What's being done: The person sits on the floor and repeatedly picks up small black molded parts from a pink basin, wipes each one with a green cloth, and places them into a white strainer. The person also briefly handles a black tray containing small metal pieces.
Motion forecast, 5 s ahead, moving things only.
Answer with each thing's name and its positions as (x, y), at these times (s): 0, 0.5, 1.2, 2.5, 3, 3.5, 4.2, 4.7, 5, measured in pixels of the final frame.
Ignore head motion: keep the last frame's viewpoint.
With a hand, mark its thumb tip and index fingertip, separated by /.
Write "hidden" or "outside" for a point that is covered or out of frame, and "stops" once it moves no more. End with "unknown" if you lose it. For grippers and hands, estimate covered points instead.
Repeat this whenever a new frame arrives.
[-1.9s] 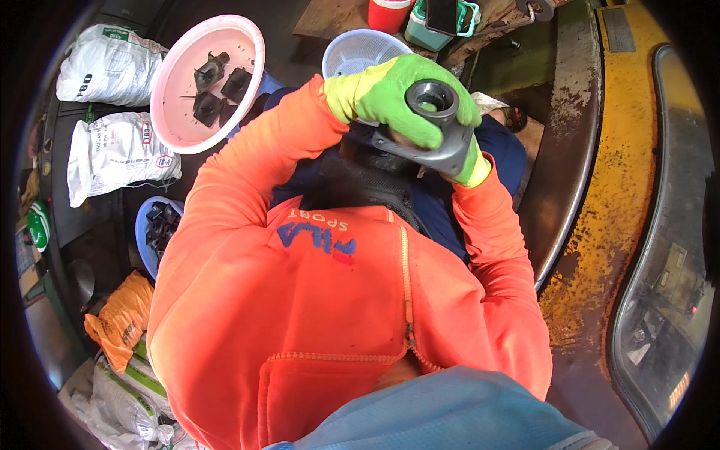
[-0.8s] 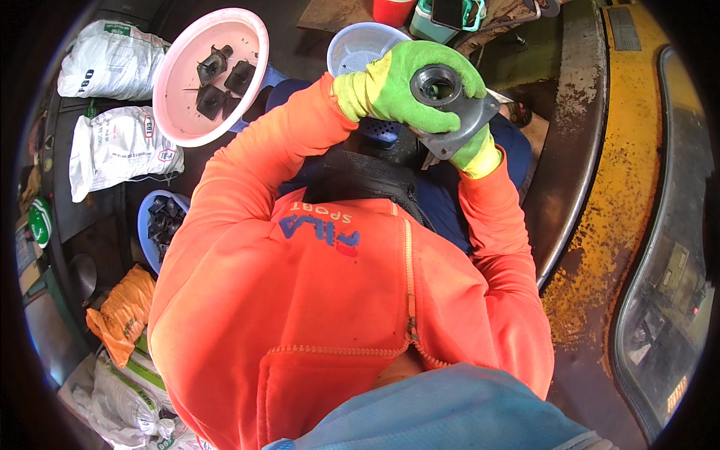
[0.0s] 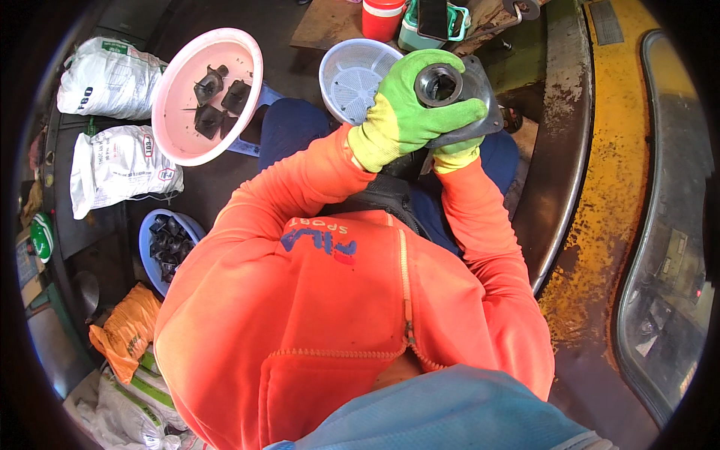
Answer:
black molded part with square flange: (454, 97) (444, 104) (428, 131) (427, 152) (456, 107) (435, 139) (404, 65) (391, 96) (371, 96)
green work glove: (457, 152) (458, 162) (460, 174) (463, 184) (460, 161) (469, 179) (467, 120) (468, 111) (453, 123)
small trimming knife: hidden hidden hidden hidden hidden hidden (463, 97) (462, 85) (417, 91)
left hand: (468, 114)/(459, 71) (453, 115)/(453, 79) (427, 154)/(449, 124) (415, 178)/(449, 154) (459, 130)/(467, 82) (435, 156)/(465, 125) (422, 80)/(417, 40) (366, 53)/(415, 59) (365, 57)/(396, 62)
right hand: (429, 89)/(425, 71) (398, 112)/(409, 78) (390, 147)/(396, 107) (390, 166)/(392, 125) (424, 100)/(423, 71) (393, 167)/(394, 114) (473, 81)/(446, 69) (441, 76)/(453, 61) (424, 103)/(418, 88)

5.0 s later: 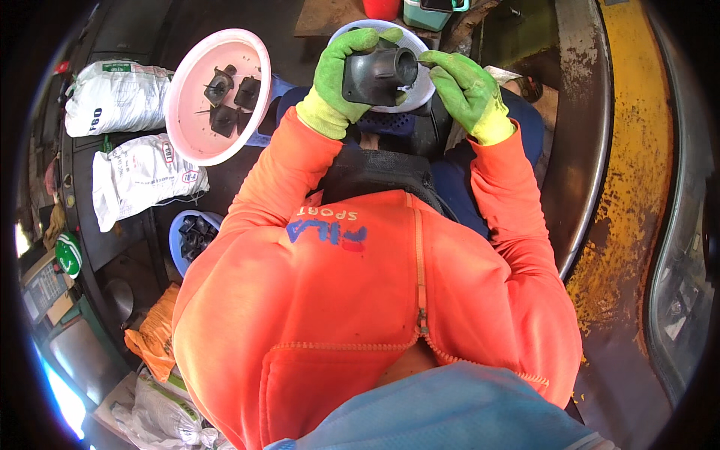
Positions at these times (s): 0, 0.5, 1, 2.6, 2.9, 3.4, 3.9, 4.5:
black molded part with square flange: (378, 74) (383, 67) (386, 45) (377, 79) (375, 57) (379, 45) (388, 46) (265, 101)
green work glove: (467, 93) (463, 99) (455, 107) (466, 101) (459, 101) (455, 113) (452, 116) (418, 78)
small trimming knife: (425, 64) (420, 66) (417, 67) (417, 69) (413, 65) (415, 66) (415, 69) (388, 73)
left hand: (365, 36)/(399, 37) (371, 45)/(404, 21) (385, 47)/outside (364, 55)/(398, 40) (359, 46)/(390, 6) (380, 66)/outside (403, 79)/outside (228, 93)/(269, 58)
right hand: (434, 75)/(425, 61) (424, 78)/(419, 62) (422, 75)/(406, 70) (428, 79)/(422, 62) (415, 81)/(413, 61) (416, 83)/(407, 63) (416, 81)/(394, 79) (391, 74)/(387, 63)

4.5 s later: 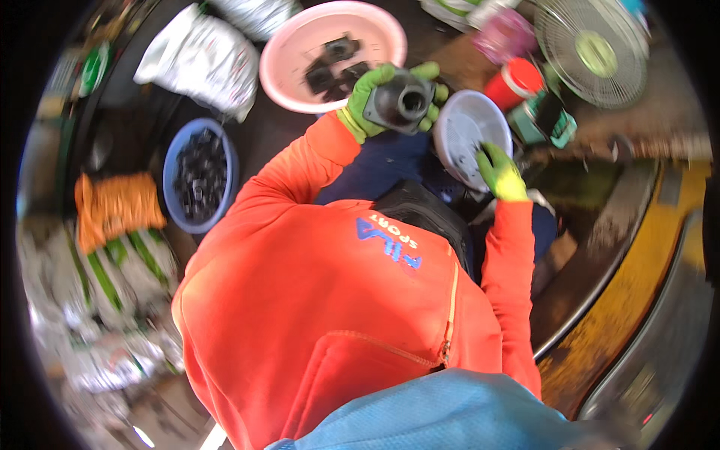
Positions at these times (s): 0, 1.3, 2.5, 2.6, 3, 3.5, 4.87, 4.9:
green work glove: (498, 171) (587, 178) (500, 186) (493, 189) (470, 196) (507, 169) (504, 148) (504, 148)
small trimming knife: (481, 152) (586, 162) hidden hidden hidden hidden hidden hidden
left hand: (385, 69)/(429, 75) (458, 138)/(444, 151) (498, 138)/(500, 140) (495, 137)/(495, 145) (486, 142)/(478, 143) (521, 136)/(516, 141) (514, 168)/(516, 168) (511, 165)/(514, 165)
right hand: (484, 154)/(485, 144) (595, 153)/(601, 157) (508, 148)/(494, 134) (505, 154)/(491, 135) (487, 176)/(486, 150) (560, 410)/(579, 415) (697, 279)/(693, 283) (693, 274)/(691, 279)

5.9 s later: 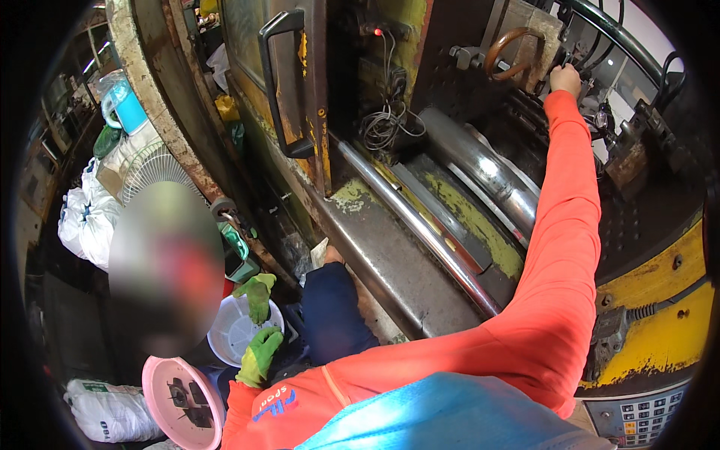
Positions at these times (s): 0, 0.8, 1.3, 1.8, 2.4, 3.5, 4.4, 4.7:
black molded part with square flange: hidden (533, 6) (167, 363) (195, 434) (181, 432) stops
yellow sliding machine door with window: (254, 62) (254, 62) (254, 62) (276, 22) (280, 13) (428, 27) (481, 47) (481, 47)
left hand: (277, 337)/(279, 332) (255, 308)/(263, 289) (214, 356)/(201, 343) (206, 430)/(202, 428) (217, 371)/(222, 358) (225, 360)/(235, 346) (237, 369)/(247, 353) (233, 370)/(241, 353)
right hand: (556, 64)/(563, 66) (553, 44)/(557, 32) (228, 207)/(215, 195) (321, 76)/(350, 51) (292, 100)/(309, 82) (432, 178)/(508, 152) (528, 260)/(545, 233) (527, 259)/(540, 233)

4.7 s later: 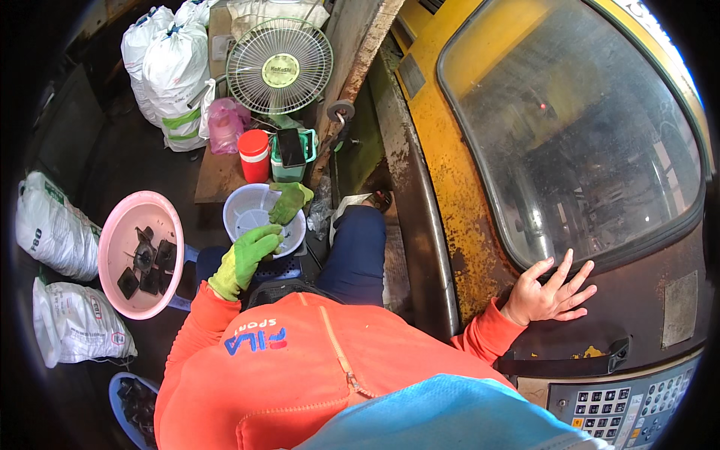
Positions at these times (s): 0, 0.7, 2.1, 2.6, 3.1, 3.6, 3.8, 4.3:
left hand: (272, 238)/(281, 230) (276, 243)/(285, 236) (279, 243)/(288, 236) (267, 270)/(276, 253) (145, 245)/(143, 241) (140, 257)/(138, 261) (143, 259)/(140, 263) (166, 231)/(156, 225)
right hand: (554, 263)/(569, 249) (555, 264)/(567, 251) (554, 265)/(566, 253) (563, 255)/(573, 250) (436, 192)/(437, 184) (344, 212)/(341, 210) (341, 217)/(338, 215) (329, 219)/(329, 219)

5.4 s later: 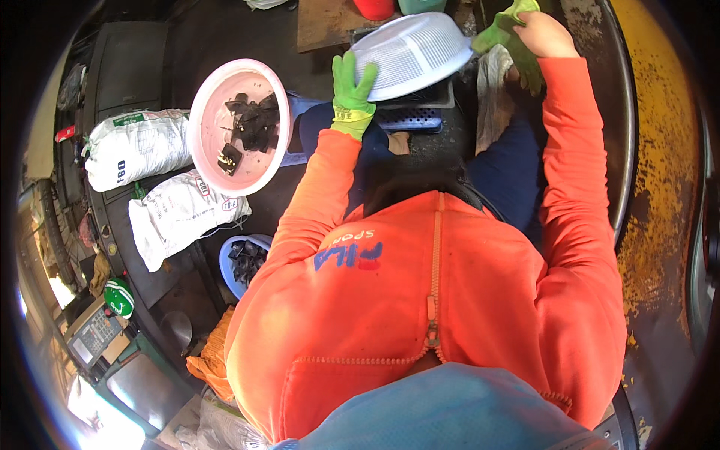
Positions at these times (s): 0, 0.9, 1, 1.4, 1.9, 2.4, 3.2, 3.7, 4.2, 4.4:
pale blue plastic strainer: (408, 56) (377, 48) (329, 35) (297, 23) (311, 27) stops
green work glove: (510, 39) (500, 36) (501, 37) (499, 44) (456, 31) (437, 56) stops
black square tray of small pieces: (428, 97) (428, 97) (428, 97) (428, 97) (412, 58) (403, 67) stops
left hand: (366, 89)/(374, 62) (335, 88)/(313, 63) (321, 82)/(305, 69) (319, 50)/(298, 47) (325, 48)/(326, 58) (378, 82)/(389, 85) (380, 75)/(387, 77) (325, 65)/(335, 60) (408, 134)/(419, 109) (402, 134)/(419, 105)
right hand: (512, 26)/(515, 17) (505, 26)/(508, 19) (505, 27)/(509, 22) (503, 42)/(508, 40) (459, 33)/(462, 28) (450, 75)/(458, 83) (450, 117)/(451, 102) (442, 130)/(451, 118) (439, 99)/(446, 97) (439, 103)/(447, 103)

